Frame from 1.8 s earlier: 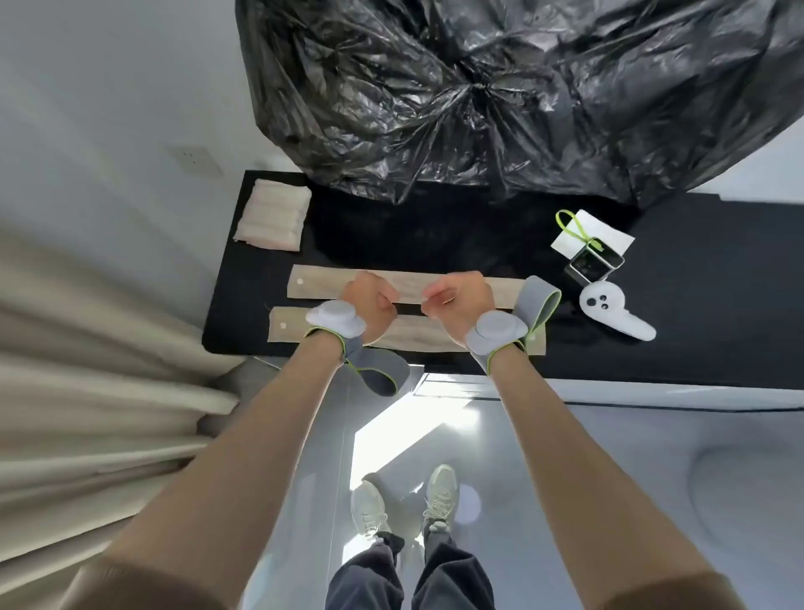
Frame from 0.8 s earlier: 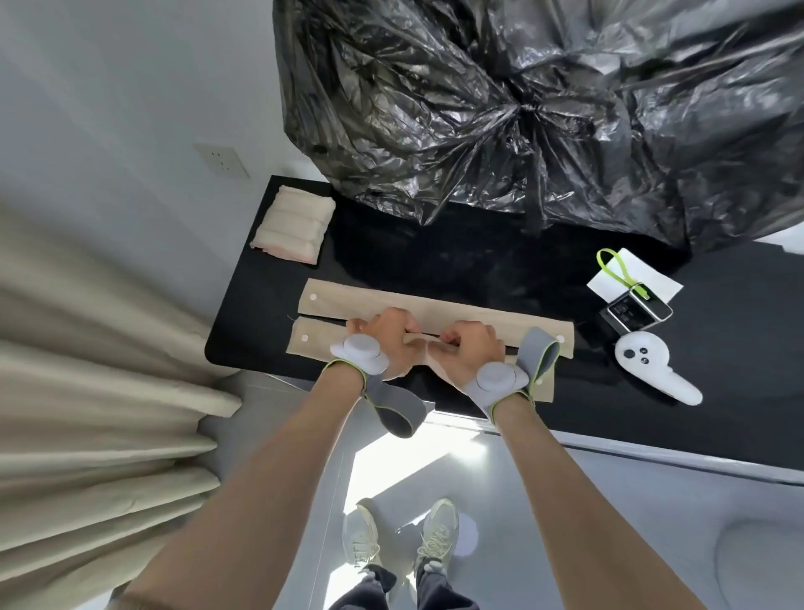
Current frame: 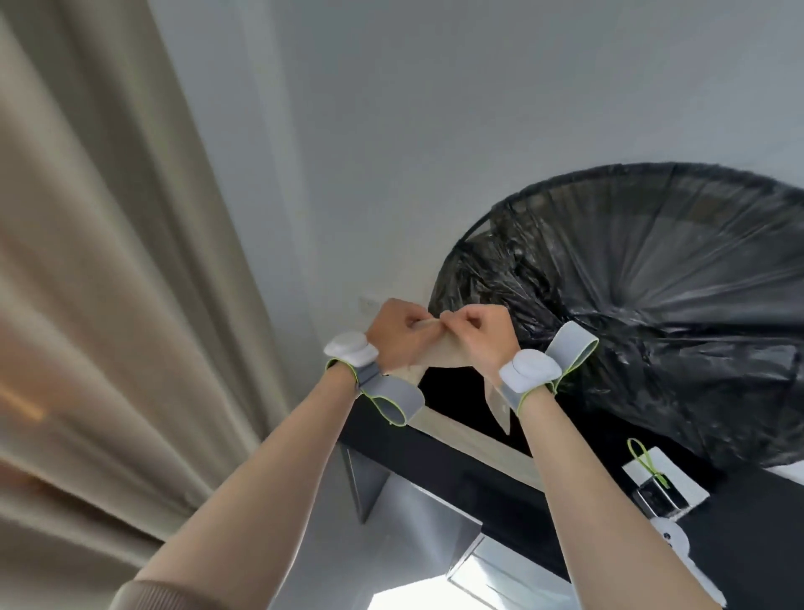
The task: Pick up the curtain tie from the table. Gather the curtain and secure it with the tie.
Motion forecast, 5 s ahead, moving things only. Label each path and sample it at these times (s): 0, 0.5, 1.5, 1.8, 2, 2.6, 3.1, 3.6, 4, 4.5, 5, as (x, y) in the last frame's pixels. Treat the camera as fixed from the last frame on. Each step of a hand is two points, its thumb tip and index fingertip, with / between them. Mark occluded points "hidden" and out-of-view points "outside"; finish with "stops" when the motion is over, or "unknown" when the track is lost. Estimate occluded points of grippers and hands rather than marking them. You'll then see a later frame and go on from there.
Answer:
beige fabric curtain tie: (442, 348) (263, 270) outside outside outside outside outside outside outside outside outside
long beige curtain: (113, 302) (113, 302) (113, 302) (113, 302) (113, 302) (113, 302) outside outside outside outside outside
left hand: (442, 323)/(437, 341) (260, 243)/(256, 262) outside outside outside outside unknown
right hand: (443, 316)/(445, 337) (267, 228)/(279, 258) outside outside outside outside outside outside outside outside outside

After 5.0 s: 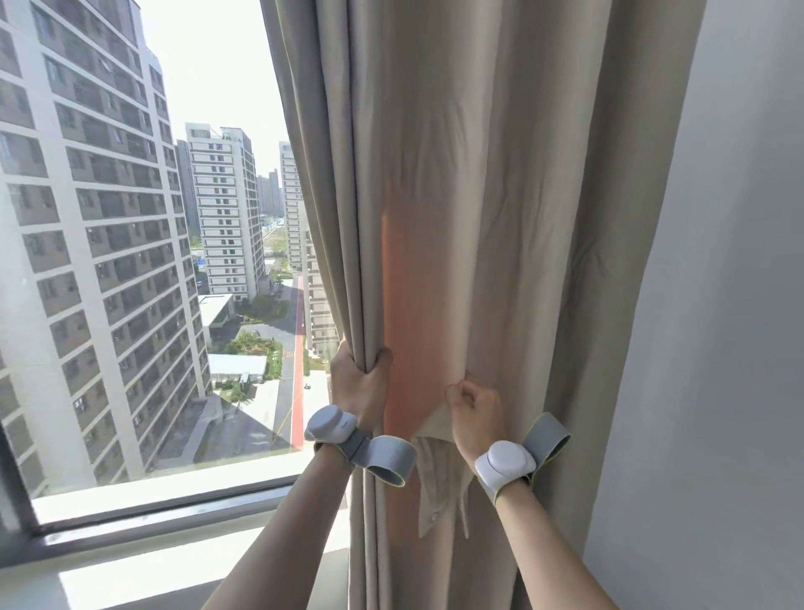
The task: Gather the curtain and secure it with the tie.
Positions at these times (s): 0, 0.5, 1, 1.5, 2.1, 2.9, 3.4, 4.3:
beige fabric curtain tie: (436, 429) (435, 415) (434, 378) (493, 382) (508, 393) (459, 388) (444, 440) (510, 403)
long beige curtain: (471, 296) (481, 296) (487, 272) (488, 264) (491, 265) (475, 266) (467, 269) (468, 266)
left hand: (383, 353)/(378, 357) (434, 349)/(411, 342) (440, 325)/(425, 329) (401, 331)/(415, 333) (411, 330)/(422, 321) (426, 317)/(431, 333) (425, 320)/(422, 338) (386, 328)/(399, 328)
right hand: (454, 393)/(465, 415) (447, 377)/(462, 395) (443, 341)/(454, 362) (508, 326)/(512, 330) (522, 329)/(536, 322) (464, 340)/(471, 333) (447, 367)/(449, 354) (522, 347)/(519, 342)

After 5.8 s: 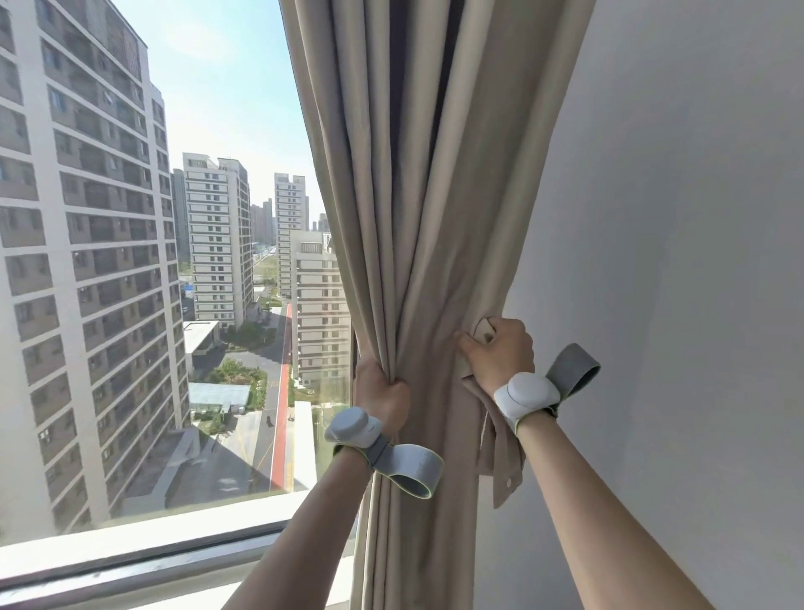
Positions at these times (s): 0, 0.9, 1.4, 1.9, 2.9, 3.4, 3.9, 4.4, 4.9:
beige fabric curtain tie: (491, 421) (499, 426) (548, 407) (506, 389) (546, 422) (526, 396) (511, 351) (508, 381) (504, 383)
long beige curtain: (427, 289) (469, 273) (524, 274) (489, 279) (488, 284) (481, 283) (495, 281) (498, 284) (490, 287)
left hand: (386, 388)/(399, 365) (452, 338)/(466, 317) (511, 333)/(528, 313) (505, 334)/(497, 336) (464, 335)/(457, 291) (480, 344)/(474, 344) (502, 337)/(510, 342) (497, 321)/(483, 353) (496, 321)/(499, 342)
right hand: (460, 334)/(491, 351) (478, 323)/(485, 342) (527, 326)/(523, 341) (496, 337)/(494, 354) (527, 335)/(535, 366) (523, 331)/(516, 335) (516, 320)/(511, 313) (516, 316)/(496, 312) (493, 339)/(502, 324)

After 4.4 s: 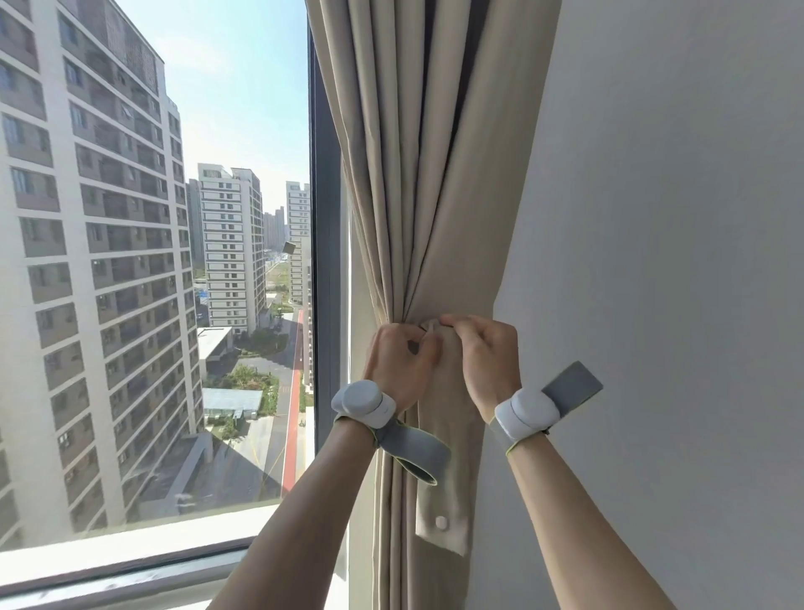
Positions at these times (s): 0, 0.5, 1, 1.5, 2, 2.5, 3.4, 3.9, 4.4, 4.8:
beige fabric curtain tie: (445, 396) (447, 398) (468, 411) (483, 422) (467, 441) (450, 462) (479, 436) (462, 433) stops
long beige curtain: (433, 289) (428, 292) (425, 294) (422, 291) (437, 289) (424, 292) (421, 292) (419, 285) (424, 286) (415, 288)
left hand: (434, 330)/(415, 366) (433, 330)/(439, 352) (388, 352)/(369, 274) (405, 348)/(395, 356) (394, 358)/(393, 367) (451, 351)/(418, 328) (407, 347)/(406, 357) (413, 353)/(405, 358) (417, 359)/(399, 365) (412, 355)/(394, 363)
right hand: (456, 324)/(435, 321) (439, 349)/(451, 332) (473, 353)/(472, 365) (491, 368)/(495, 357) (496, 368)/(493, 352) (449, 359)/(439, 364) (489, 350)/(483, 338) (452, 368)/(431, 346) (454, 366)/(433, 356) (453, 362)/(445, 377)

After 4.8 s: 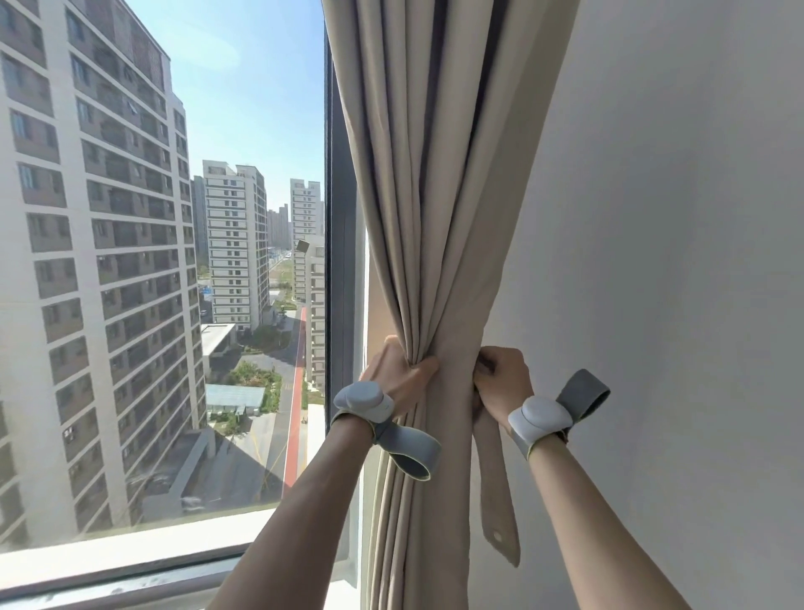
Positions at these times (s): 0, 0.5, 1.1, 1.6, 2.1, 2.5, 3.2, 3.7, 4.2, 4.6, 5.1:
beige fabric curtain tie: (489, 440) (483, 439) (438, 462) (418, 488) (404, 540) (374, 574) (349, 507) (295, 478) (307, 446) (349, 425) (357, 421)
long beige curtain: (437, 289) (427, 296) (406, 304) (404, 311) (385, 384) (386, 424) (390, 376) (361, 357) (377, 348) (396, 348) (384, 342)
left hand: (435, 360)/(414, 367) (430, 357)/(389, 336) (417, 365)/(365, 347) (413, 379)/(348, 360) (340, 417)/(330, 347) (331, 448)/(297, 445) (324, 481)/(345, 462) (287, 465)/(298, 465) (300, 452)/(313, 443) (310, 435)/(319, 436) (342, 411)/(357, 401)
right hand: (475, 368)/(468, 383) (473, 377)/(482, 400) (428, 394)/(436, 381) (396, 414)/(409, 429) (384, 473)/(381, 491) outside/(364, 531) (316, 519)/(331, 496) (272, 472)/(281, 469) (312, 432)/(326, 438) (370, 402)/(381, 430) (367, 413)/(376, 439)

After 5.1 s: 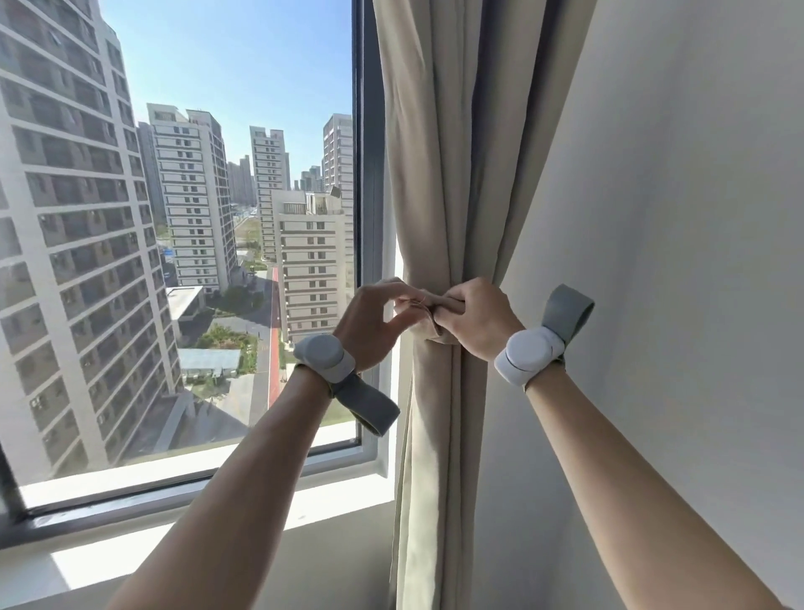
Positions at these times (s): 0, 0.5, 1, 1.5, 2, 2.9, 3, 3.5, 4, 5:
beige fabric curtain tie: (431, 316) (443, 314) (444, 307) (439, 316) (435, 317) (437, 318) (437, 318) (443, 324) (456, 318) (454, 310)
left hand: (422, 308)/(432, 301) (435, 312)/(440, 305) (429, 320)/(434, 295) (422, 326)/(424, 320) (422, 320)/(422, 310) (425, 310)/(428, 308) (431, 315)/(433, 292) (420, 320)/(426, 300) (427, 301)/(431, 293) (447, 298)/(418, 283)
right hand: (436, 311)/(444, 329) (437, 321)/(449, 332) (426, 310)/(444, 329) (436, 310)/(449, 328) (432, 306)/(437, 328) (440, 304)/(449, 322) (442, 306)/(450, 323) (462, 312)/(473, 324) (466, 303)/(487, 314) (486, 288)/(474, 303)

